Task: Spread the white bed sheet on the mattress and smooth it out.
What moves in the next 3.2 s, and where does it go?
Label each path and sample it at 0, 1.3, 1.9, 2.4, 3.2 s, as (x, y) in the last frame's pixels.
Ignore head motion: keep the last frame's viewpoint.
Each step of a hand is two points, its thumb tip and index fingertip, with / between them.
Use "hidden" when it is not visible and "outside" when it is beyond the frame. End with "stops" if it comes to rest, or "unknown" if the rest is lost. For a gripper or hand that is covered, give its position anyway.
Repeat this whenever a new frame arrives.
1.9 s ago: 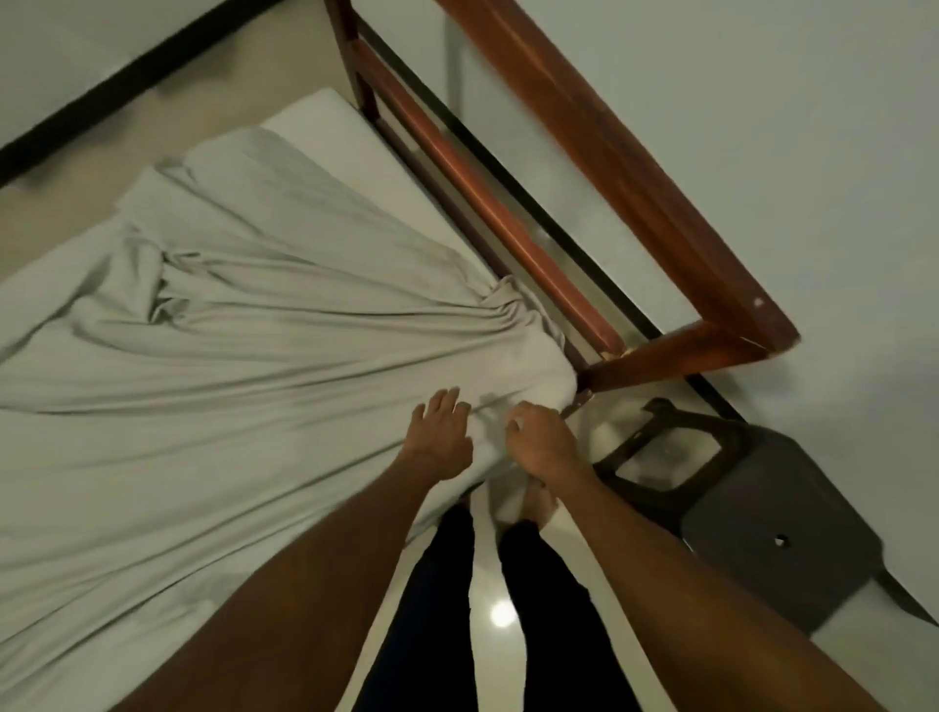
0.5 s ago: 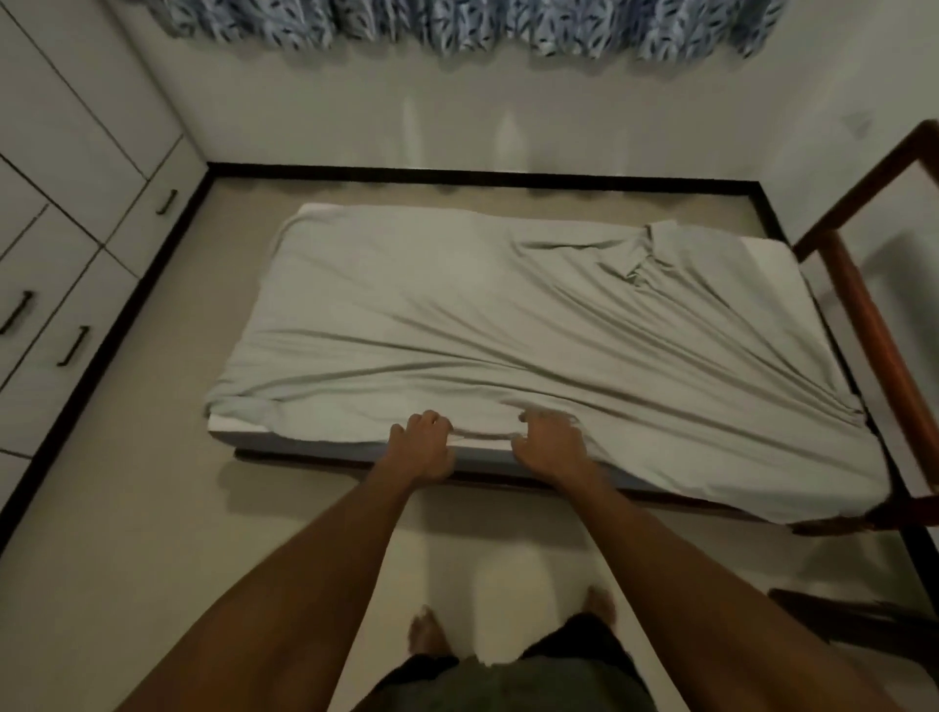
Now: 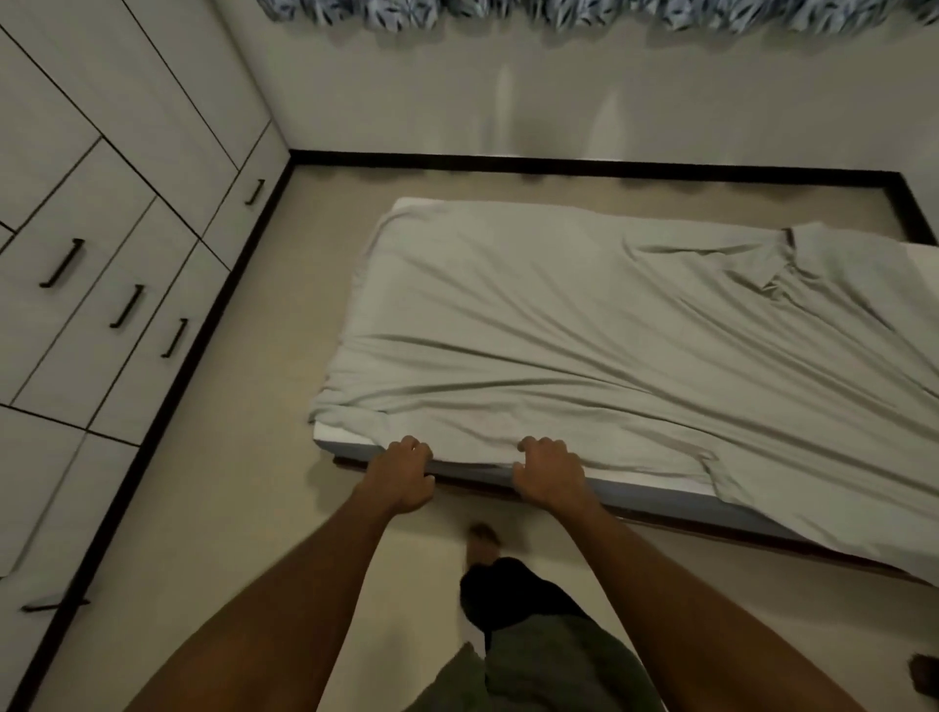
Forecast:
white bed sheet: (646, 360) (464, 344) (453, 346) (448, 355) (448, 353)
left hand: (433, 476)/(425, 461) (335, 427)/(343, 410) (308, 435)/(310, 435) (274, 470)/(268, 467) (317, 408)/(310, 414)
right hand: (517, 463)/(525, 447) (371, 450)/(380, 431) (351, 465)/(353, 465) (314, 483)/(315, 484) (356, 458)/(354, 461)

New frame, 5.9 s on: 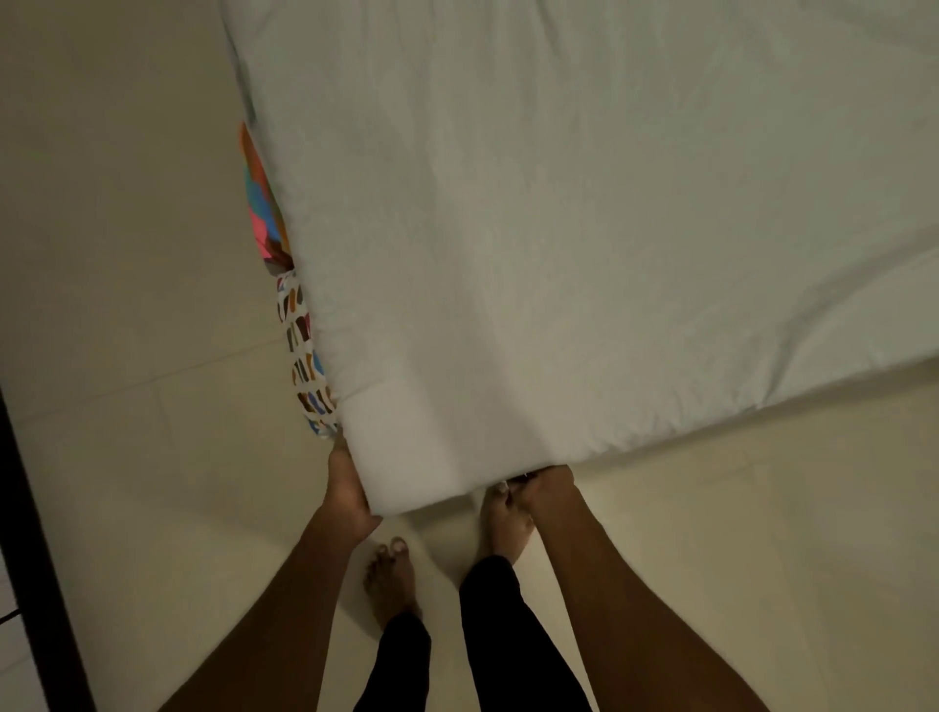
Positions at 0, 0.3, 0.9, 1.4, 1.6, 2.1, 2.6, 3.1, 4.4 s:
white bed sheet: hidden (632, 190) (737, 93) (794, 101) (794, 101) (794, 101) (794, 101) (794, 101) outside

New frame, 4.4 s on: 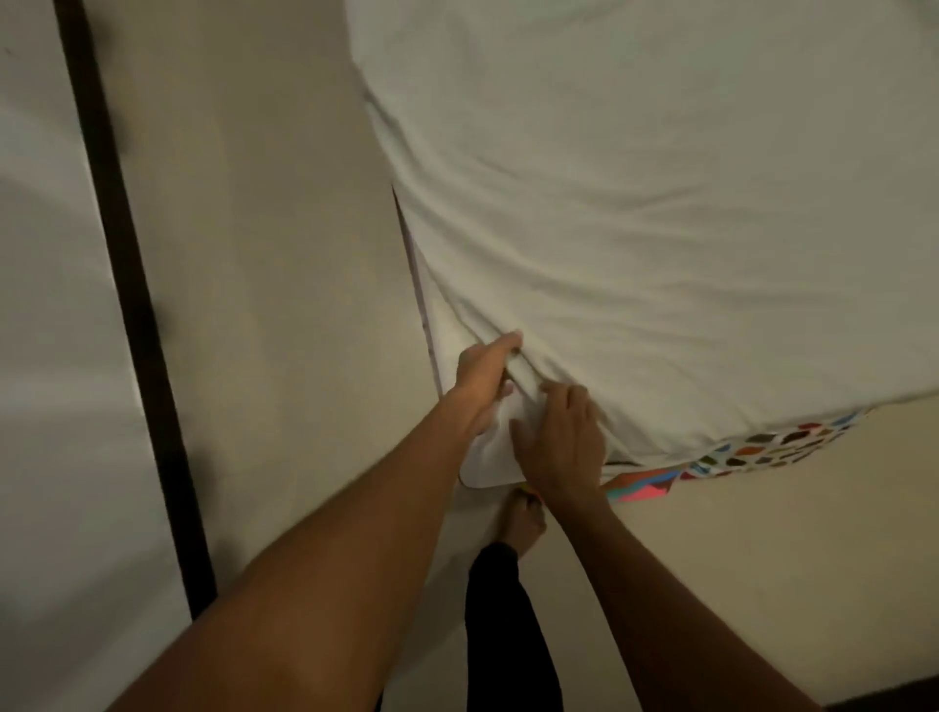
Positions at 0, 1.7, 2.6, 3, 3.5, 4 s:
white bed sheet: (660, 191) (695, 193) (638, 253) (626, 283) (611, 300) (607, 302)
left hand: (519, 342)/(517, 355) (461, 353)/(494, 352) (327, 497)/(334, 513) (336, 491)/(351, 479) (343, 519)/(357, 516) (319, 504)/(307, 508)
right hand: (519, 428)/(544, 401) (534, 439)/(533, 450) (594, 482)/(574, 479) (565, 504)/(556, 500) (620, 497)/(596, 482) (558, 501)/(563, 504)

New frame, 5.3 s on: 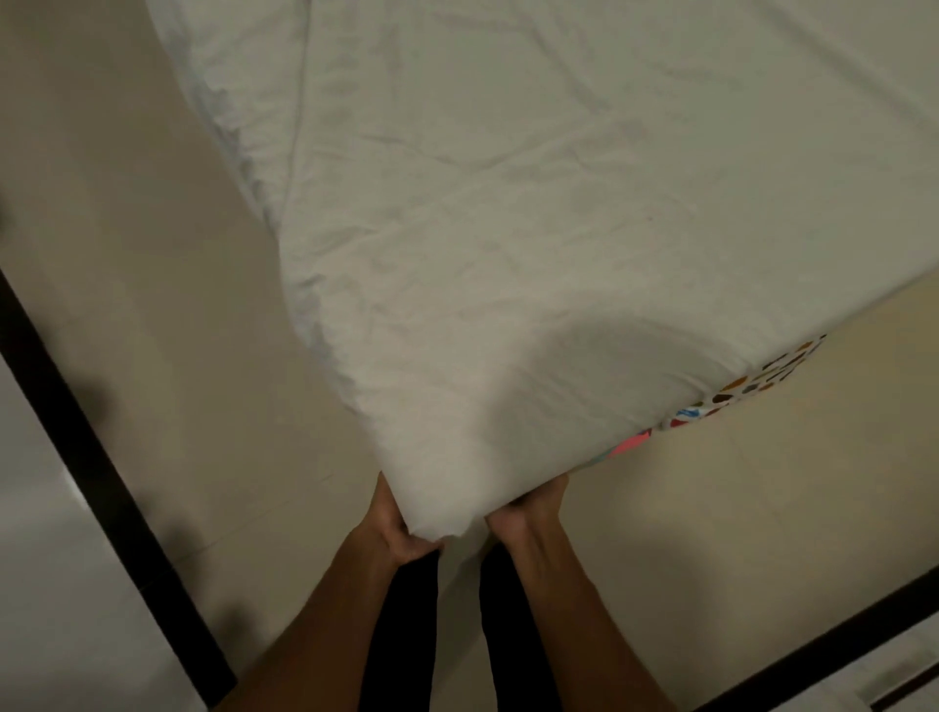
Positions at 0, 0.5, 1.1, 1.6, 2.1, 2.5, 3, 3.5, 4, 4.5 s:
white bed sheet: (558, 191) (548, 191) (538, 192) (554, 179) (567, 113) outside stops

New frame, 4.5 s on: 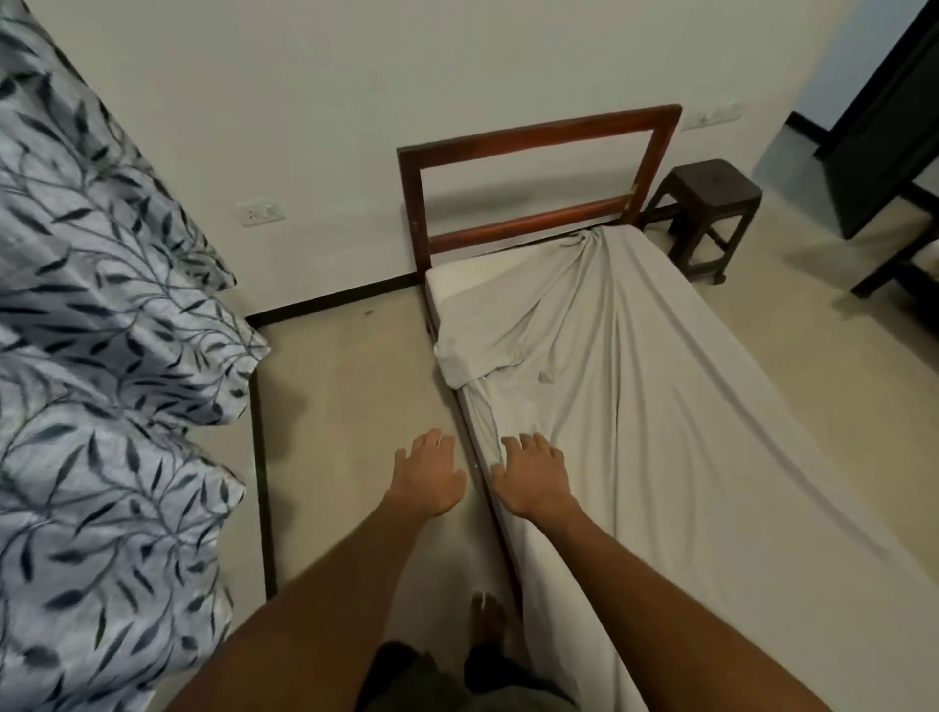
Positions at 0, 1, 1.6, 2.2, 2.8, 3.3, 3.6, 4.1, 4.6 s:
white bed sheet: (675, 448) (675, 448) (675, 448) (550, 293) (529, 285) (530, 289) (523, 280) (521, 270) (522, 279)
left hand: (460, 471)/(449, 441) (412, 271)/(410, 270) (451, 281)/(447, 288) (450, 275)/(449, 289) (415, 259)/(411, 266) (405, 263)/(402, 268) (410, 269)/(406, 272) (407, 266)/(406, 266) (412, 274)/(408, 266)
right hand: (497, 464)/(509, 444) (440, 270)/(455, 274) (453, 297)/(464, 305) (454, 295)/(451, 300) (419, 262)/(418, 256) (438, 263)/(447, 262) (450, 251)/(456, 250) (447, 254)/(446, 255) (431, 263)/(435, 264)

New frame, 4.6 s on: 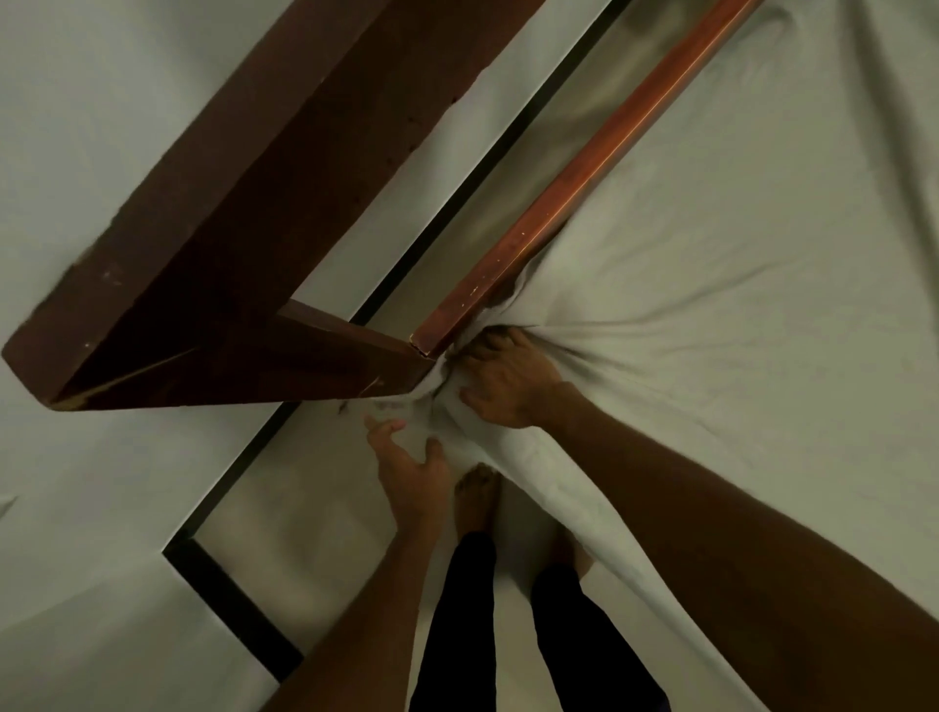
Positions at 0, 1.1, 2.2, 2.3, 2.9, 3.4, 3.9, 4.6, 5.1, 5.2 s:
white bed sheet: (770, 352) (772, 335) (748, 362) (751, 367) (738, 386) (734, 391) (730, 396) (755, 423) (816, 424) (848, 431)
left hand: (434, 443)/(408, 426) (420, 422)/(429, 420) (442, 373)/(462, 367) (441, 379)/(461, 370) (452, 381)/(483, 382) unknown
right hand: (459, 389)/(457, 360) (535, 278)/(538, 272) (489, 458)/(478, 418) (499, 520)/(480, 494) unknown

